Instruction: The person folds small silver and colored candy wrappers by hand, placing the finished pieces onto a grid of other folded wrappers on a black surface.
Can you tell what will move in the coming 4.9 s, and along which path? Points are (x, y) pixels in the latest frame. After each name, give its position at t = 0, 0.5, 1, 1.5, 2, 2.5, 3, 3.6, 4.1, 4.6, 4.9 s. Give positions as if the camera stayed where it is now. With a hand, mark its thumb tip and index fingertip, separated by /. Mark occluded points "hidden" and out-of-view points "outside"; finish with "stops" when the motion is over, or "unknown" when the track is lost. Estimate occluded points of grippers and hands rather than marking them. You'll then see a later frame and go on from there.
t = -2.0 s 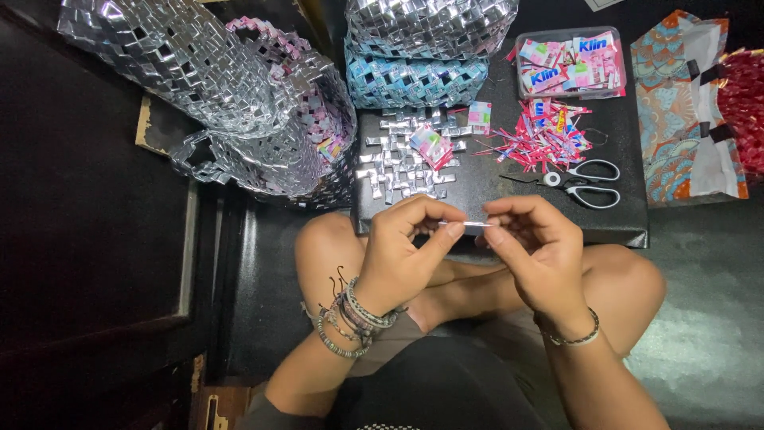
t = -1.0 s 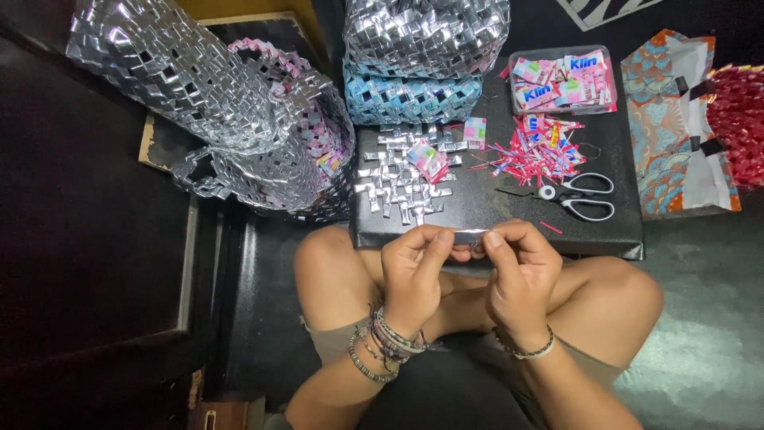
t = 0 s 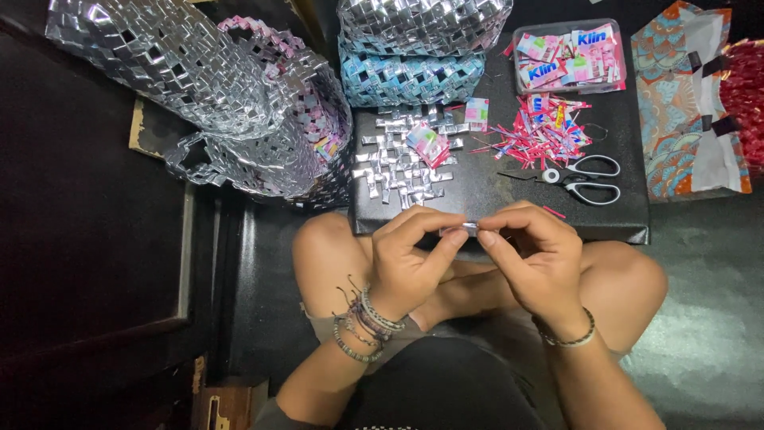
folded silver wrapper strip: (468, 228) (469, 238) (462, 221) (470, 221) (455, 204) (466, 213) (456, 218) (456, 225) (456, 225) (462, 230) (452, 223)
left hand: (468, 229)/(465, 213) (459, 240)/(460, 238) (460, 230)/(456, 208) (460, 216)/(462, 216) (446, 207)/(443, 205) (471, 231)/(466, 219) (458, 219)/(460, 238) (461, 227)/(459, 244) (456, 228)/(462, 246) (466, 234)/(469, 250) (444, 217)/(454, 235)
right hand: (478, 234)/(481, 228) (477, 246)/(476, 242) (479, 235)/(485, 233) (477, 221)/(476, 225) (490, 215)/(486, 204) (481, 228)/(485, 210) (462, 230)/(471, 227) (465, 230)/(471, 229) (464, 227)/(469, 230) (473, 235)/(476, 244) (465, 236)/(464, 229)

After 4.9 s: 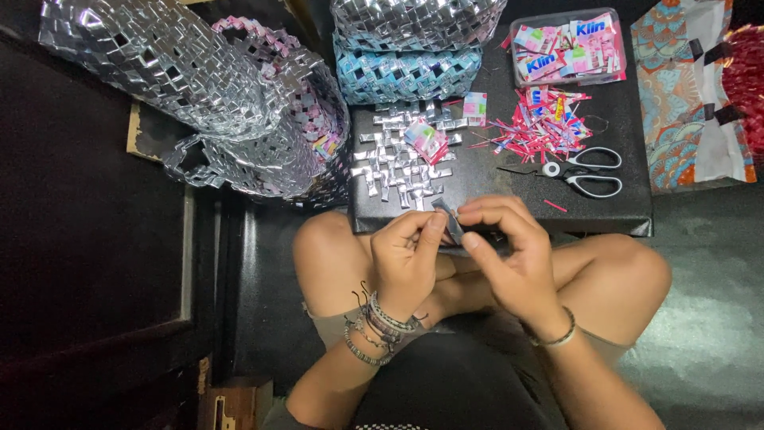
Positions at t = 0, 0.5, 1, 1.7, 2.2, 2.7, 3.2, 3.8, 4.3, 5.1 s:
folded silver wrapper strip: (450, 220) (451, 216) (448, 219) (453, 221) (457, 225) (453, 230) (458, 233) stops
left hand: (441, 214)/(452, 232) (452, 225)/(458, 222) (451, 228)/(457, 222) (449, 223)/(449, 222) (458, 231)/(458, 238) (459, 236)/(457, 244) (461, 239)/(457, 249) (457, 237)/(454, 250) (458, 234)/(459, 233) (458, 231)/(463, 234)
right hand: (464, 233)/(462, 226) (458, 223)/(466, 223) (456, 221)/(461, 227) (456, 231)/(468, 236) (461, 229)/(468, 235) (462, 233)/(467, 234) (464, 244)/(468, 243) (463, 244)/(463, 233) (462, 243)/(469, 221) (469, 236)/(471, 238)

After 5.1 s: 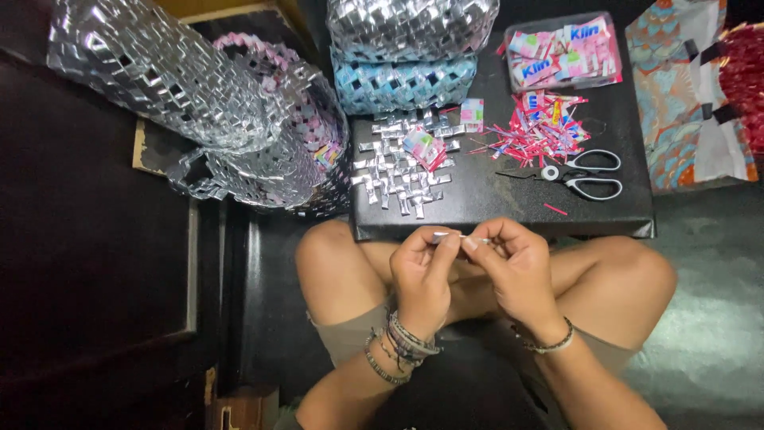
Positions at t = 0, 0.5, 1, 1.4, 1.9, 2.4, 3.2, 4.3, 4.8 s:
folded silver wrapper strip: (461, 236) (456, 230) (461, 227) (463, 233) (457, 231) (449, 227) (457, 234) (472, 238) (478, 242)
left hand: (455, 235)/(460, 237) (444, 226)/(453, 229) (456, 233)/(457, 234) (457, 237)/(459, 245) (441, 235)/(441, 241) (452, 224)/(476, 213) (442, 212)/(468, 233) (470, 241)/(467, 229) (469, 243)/(470, 245)
right hand: (466, 239)/(469, 241) (475, 229)/(471, 229) (462, 229)/(461, 234) (475, 222)/(465, 235) (468, 229)/(458, 227) (459, 238)/(461, 230) (460, 241)/(454, 260) (470, 244)/(472, 247) (481, 241)/(481, 258)

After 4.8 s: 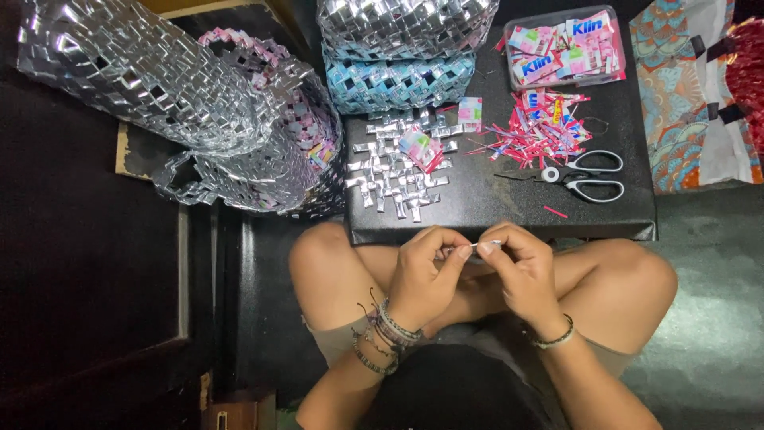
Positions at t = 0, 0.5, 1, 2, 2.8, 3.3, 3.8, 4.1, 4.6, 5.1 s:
folded silver wrapper strip: (475, 245) (467, 245) (456, 247) (455, 241) (459, 250) (462, 254) (462, 252) (449, 245) (459, 245) (463, 246)
left hand: (466, 246)/(467, 249) (455, 249)/(455, 242) (456, 246)/(458, 244) (454, 246)/(453, 248) (457, 250)/(459, 261) (461, 255)/(465, 266) (462, 254)/(464, 268) (447, 243)/(449, 256) (463, 240)/(463, 254) (444, 234)/(464, 251)
right hand: (479, 243)/(479, 260) (488, 236)/(482, 266) (482, 242)/(472, 259) (461, 257)/(466, 246) (464, 257)/(466, 260) (467, 258)/(470, 265) (469, 258)/(471, 265) (456, 266)/(458, 270) (465, 259)/(469, 271) (476, 257)/(477, 269)

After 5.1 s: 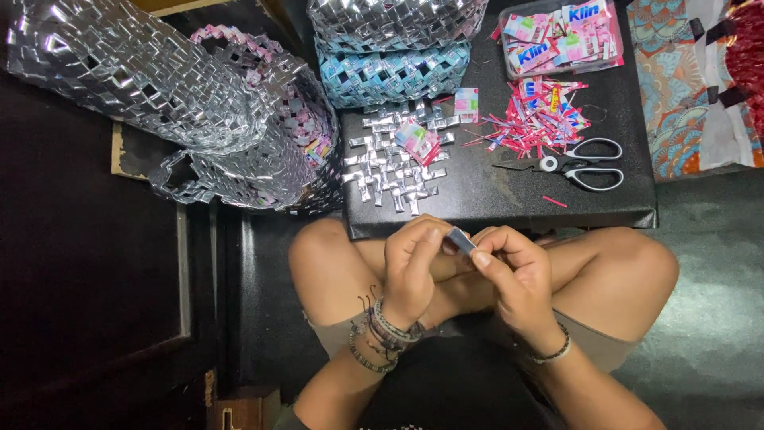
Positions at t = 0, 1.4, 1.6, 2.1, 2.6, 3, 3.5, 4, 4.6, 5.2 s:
folded silver wrapper strip: (462, 241) (459, 245) (457, 243) (460, 246) (450, 237) (467, 243) (468, 233) (452, 227) (457, 239) (457, 233)
left hand: (443, 228)/(463, 246) (462, 248)/(461, 256) (458, 248)/(458, 259) (461, 250)/(460, 263) (465, 241)/(457, 245) (463, 232)/(462, 244) (424, 211)/(453, 204) (456, 225)/(486, 219) (443, 212)/(474, 225) (409, 195)/(449, 198)
right hand: (475, 251)/(476, 264) (463, 245)/(466, 254) (460, 246)/(466, 250) (466, 244)/(468, 253) (460, 253)/(462, 262) (467, 250)/(470, 261) (473, 241)/(478, 246) (470, 246)/(473, 244) (457, 244)/(458, 267) (469, 243)/(462, 270)

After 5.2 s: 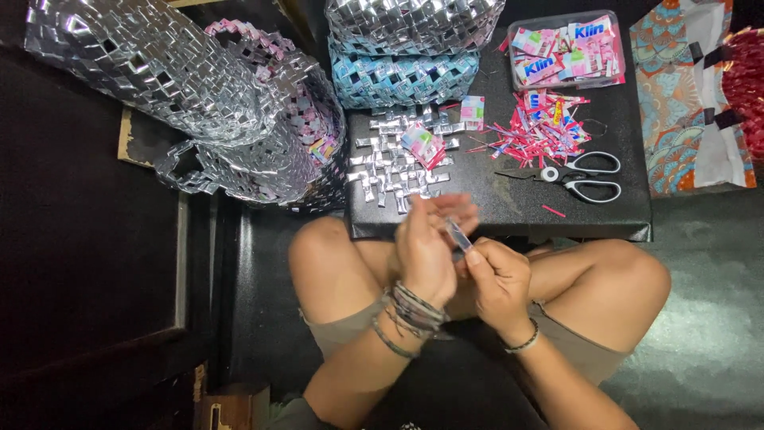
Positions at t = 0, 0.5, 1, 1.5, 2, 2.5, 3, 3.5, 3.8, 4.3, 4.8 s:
folded silver wrapper strip: (460, 236) (467, 244) (456, 236) (455, 241) (458, 248) (472, 258) (477, 260) (463, 271) (468, 277) (488, 257) (485, 236)
left hand: (413, 198)/(452, 202) (461, 247)/(465, 227) (448, 233)/(447, 228) (453, 242)/(445, 219) (452, 250)/(446, 236) (464, 258)/(478, 249) (469, 262)/(458, 256) (453, 276)/(434, 272) (439, 290)/(433, 276) (492, 281)/(483, 241) (489, 237)/(485, 229)
right hand: (471, 247)/(463, 274) (490, 246)/(490, 280) (466, 248)/(470, 237) (465, 244)/(467, 244) (462, 257)/(473, 258) (474, 265)/(480, 266) (483, 264)/(488, 268) (473, 281)/(489, 281) (497, 304)/(496, 291) (515, 279)/(528, 283) (491, 250)/(495, 232)

